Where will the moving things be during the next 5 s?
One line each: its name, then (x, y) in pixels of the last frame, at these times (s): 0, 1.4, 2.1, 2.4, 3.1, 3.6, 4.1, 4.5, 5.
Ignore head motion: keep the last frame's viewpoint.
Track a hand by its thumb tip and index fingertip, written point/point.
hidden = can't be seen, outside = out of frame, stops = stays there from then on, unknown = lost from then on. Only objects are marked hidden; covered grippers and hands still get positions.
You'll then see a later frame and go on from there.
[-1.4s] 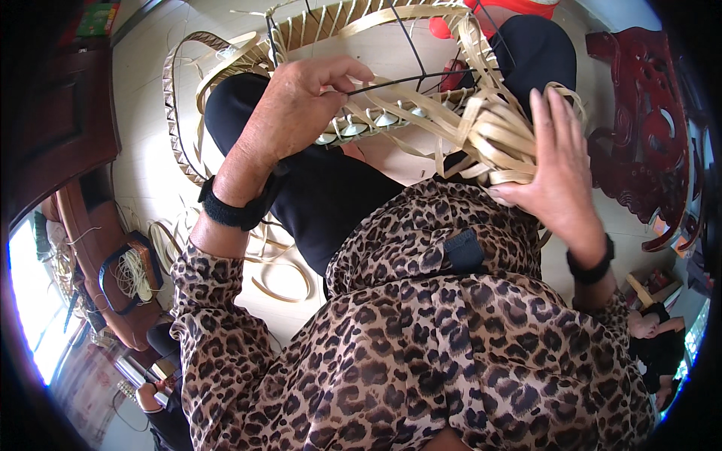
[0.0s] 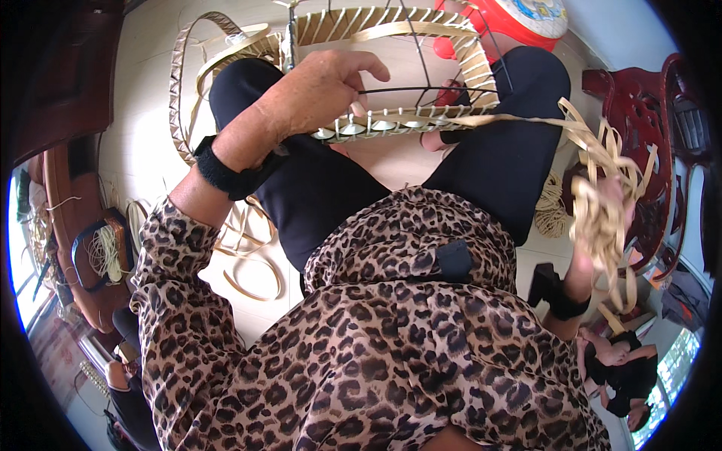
bundle of tan weaving strips: (600, 203) (576, 189) (554, 219) (529, 183) (554, 180) (552, 262) (543, 269) (541, 225) (477, 186)
left hand: (359, 89)/(391, 70) (364, 78)/(399, 65) (361, 79)/(400, 62) (363, 80)/(400, 60) (362, 79)/(402, 55) (354, 64)/(379, 44) (384, 85)/(404, 100) (394, 96)/(395, 117) (433, 131)/(442, 153)
right hand: (631, 189)/(613, 164) (576, 191)/(568, 180) (566, 239)/(578, 212) (508, 205)/(510, 146) (531, 164)/(535, 143) (535, 267)/(540, 258) (530, 279)/(526, 266) (524, 185)/(498, 152) (417, 110)/(422, 122)

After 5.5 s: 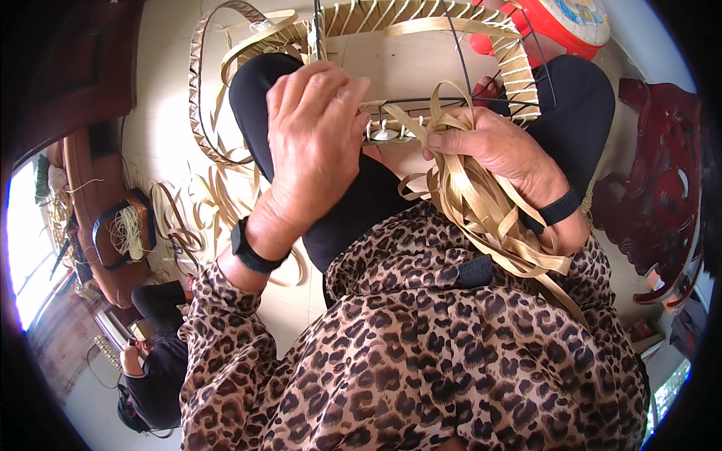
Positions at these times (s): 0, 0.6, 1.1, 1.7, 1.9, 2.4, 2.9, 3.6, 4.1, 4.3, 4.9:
bundle of tan weaving strips: (479, 201) (487, 204) (490, 187) (490, 181) (533, 169) (466, 73) (392, 5) (415, 52) (424, 87) (422, 83) (422, 101)
partly woven wire basket frame: (423, 65) (422, 67) (420, 66) (409, 68) (414, 64) (416, 67) (426, 65) (416, 50) (417, 63) (410, 63) (413, 68)
left hand: (367, 104)/(376, 81) (370, 100)/(377, 89) (382, 94)/(379, 84) (386, 86)/(389, 84) (396, 80)/(391, 80) (399, 73)/(395, 79) (401, 71)/(397, 68) (384, 75)/(389, 64) (397, 74)/(392, 73) (394, 78)/(388, 80) (393, 78)/(389, 80)
right hand: (440, 134)/(427, 131) (436, 128)/(428, 132) (456, 85)/(431, 94) (447, 67)/(429, 81) (507, 53)/(485, 63) unknown

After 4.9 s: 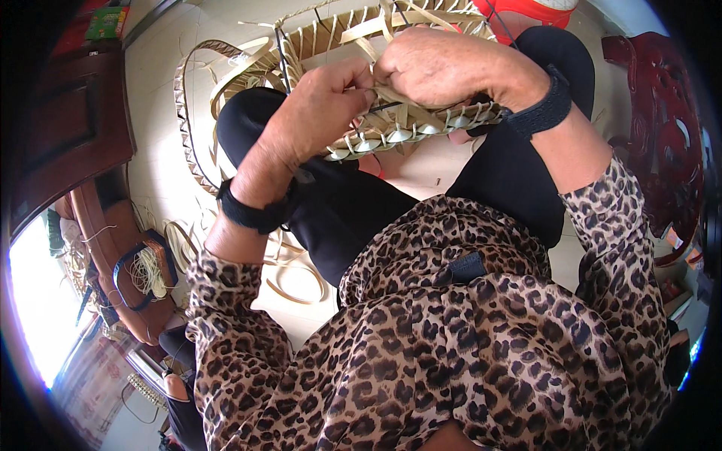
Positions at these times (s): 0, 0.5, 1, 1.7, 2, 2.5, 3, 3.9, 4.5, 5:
bundle of tan weaving strips: (404, 107) (414, 92) (407, 87) (389, 99) (394, 99) (378, 88) (383, 84) (376, 84) (385, 90) (391, 93)
left hand: (373, 91)/(369, 94) (391, 94)/(385, 99) (390, 88)/(384, 93) (386, 120)/(392, 113) (390, 141)/(392, 119) (391, 144)/(393, 130) (339, 126)/(345, 108) (367, 104)/(366, 101) (322, 86)/(330, 76) (346, 115)/(341, 104)
right hand: (412, 75)/(408, 75) (448, 117)/(463, 94) (447, 115)/(460, 75) (370, 55)/(378, 27) (359, 78)/(371, 71) (409, 154)/(424, 132) (419, 152)/(427, 154) (402, 78)/(418, 74) (380, 88)/(383, 75) (363, 91)/(371, 76)

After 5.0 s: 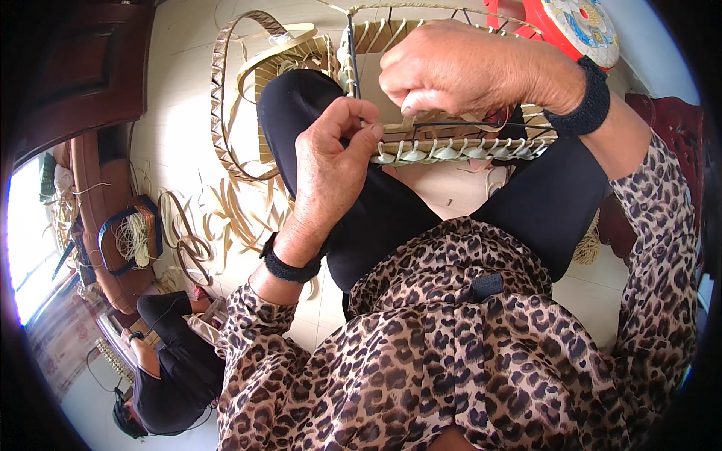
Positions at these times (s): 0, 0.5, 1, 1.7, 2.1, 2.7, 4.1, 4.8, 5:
bundle of tan weaving strips: (440, 110) (447, 103) (444, 87) (437, 91) (439, 89) (438, 93) (443, 101) (457, 106) (448, 105)
partly woven wire basket frame: (446, 90) (455, 92) (457, 90) (451, 92) (453, 87) (452, 90) (464, 97) (469, 103) (460, 106)
left hand: (384, 119)/(382, 107) (409, 119)/(408, 118) (399, 101)/(377, 96) (397, 64)/(381, 77) (391, 55)/(379, 59) (394, 58)/(381, 59) (412, 72)/(409, 70) (405, 86)/(416, 76) (405, 90)/(417, 79)
right hand: (414, 101)/(424, 89) (412, 95)/(425, 78) (395, 67)/(391, 60) (494, 136)/(485, 107) (492, 135)/(503, 130) (475, 139)/(486, 145) (527, 31)/(524, 28) (531, 70)/(528, 64) (516, 85)/(517, 80)

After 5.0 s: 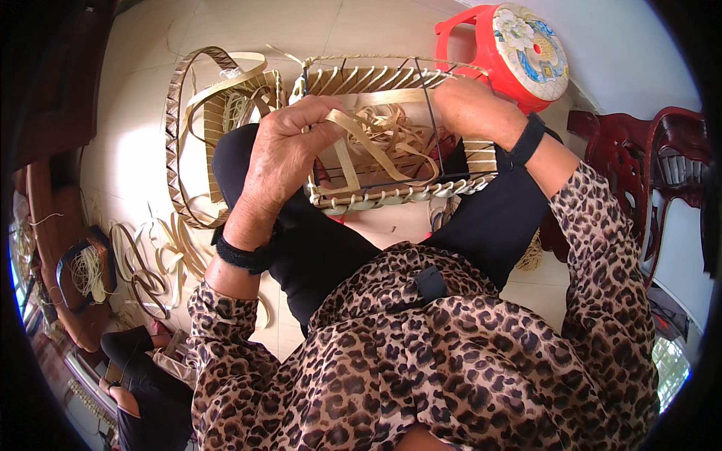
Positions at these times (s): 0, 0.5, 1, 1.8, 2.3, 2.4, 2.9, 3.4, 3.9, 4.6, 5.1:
bundle of tan weaving strips: (386, 135) (386, 136) (388, 144) (365, 141) (368, 137) (367, 131) (361, 96) (366, 95) (361, 99) (352, 84) (353, 78)
partly woven wire basket frame: (397, 135) (401, 140) (408, 146) (404, 156) (393, 136) (392, 132) stops
left hand: (346, 122)/(358, 111) (360, 139)/(363, 132) (384, 182)/(365, 179) (367, 156)/(360, 155) (346, 111)/(353, 106) (349, 107)/(354, 100) (353, 99)/(348, 94) (345, 103)/(344, 101) (390, 107)/(391, 120) (377, 92)/(379, 104) (373, 96)/(372, 102)
right hand: (453, 108)/(454, 103) (396, 139)/(407, 130) (417, 180)/(411, 134) (396, 150)/(396, 147) (388, 143)/(383, 129) (391, 138)/(386, 127) (378, 119)/(363, 105) (377, 117)/(357, 114) (376, 133)/(361, 141) (399, 125)/(373, 103) (441, 97)/(436, 76)

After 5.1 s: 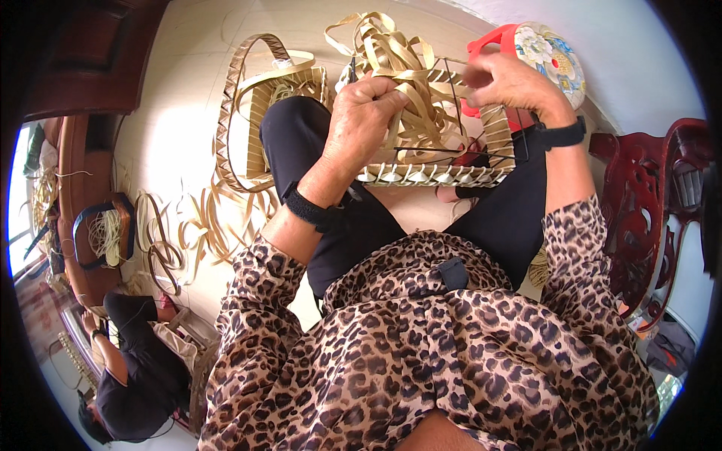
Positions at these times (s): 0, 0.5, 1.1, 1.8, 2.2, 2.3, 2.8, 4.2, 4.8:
bundle of tan weaving strips: (395, 70) (415, 56) (496, 65) (675, 194) (502, 203) (496, 207) (524, 201) (445, 213) (447, 207)
left hand: (413, 89)/(411, 96) (425, 101)/(423, 103) (407, 83)/(402, 76) (388, 70)/(390, 81) (380, 67)/(383, 83) (382, 67)/(387, 83) (388, 69)/(392, 90) (394, 63)/(397, 84) (396, 62)/(398, 83)
right hand: (479, 99)/(474, 79) (418, 137)/(402, 119) (488, 78)/(475, 59) (683, 188)/(682, 153) (518, 234)/(535, 188) (516, 233)/(531, 191) (517, 214)/(512, 198) (462, 244)/(456, 235) (462, 236)/(455, 226)

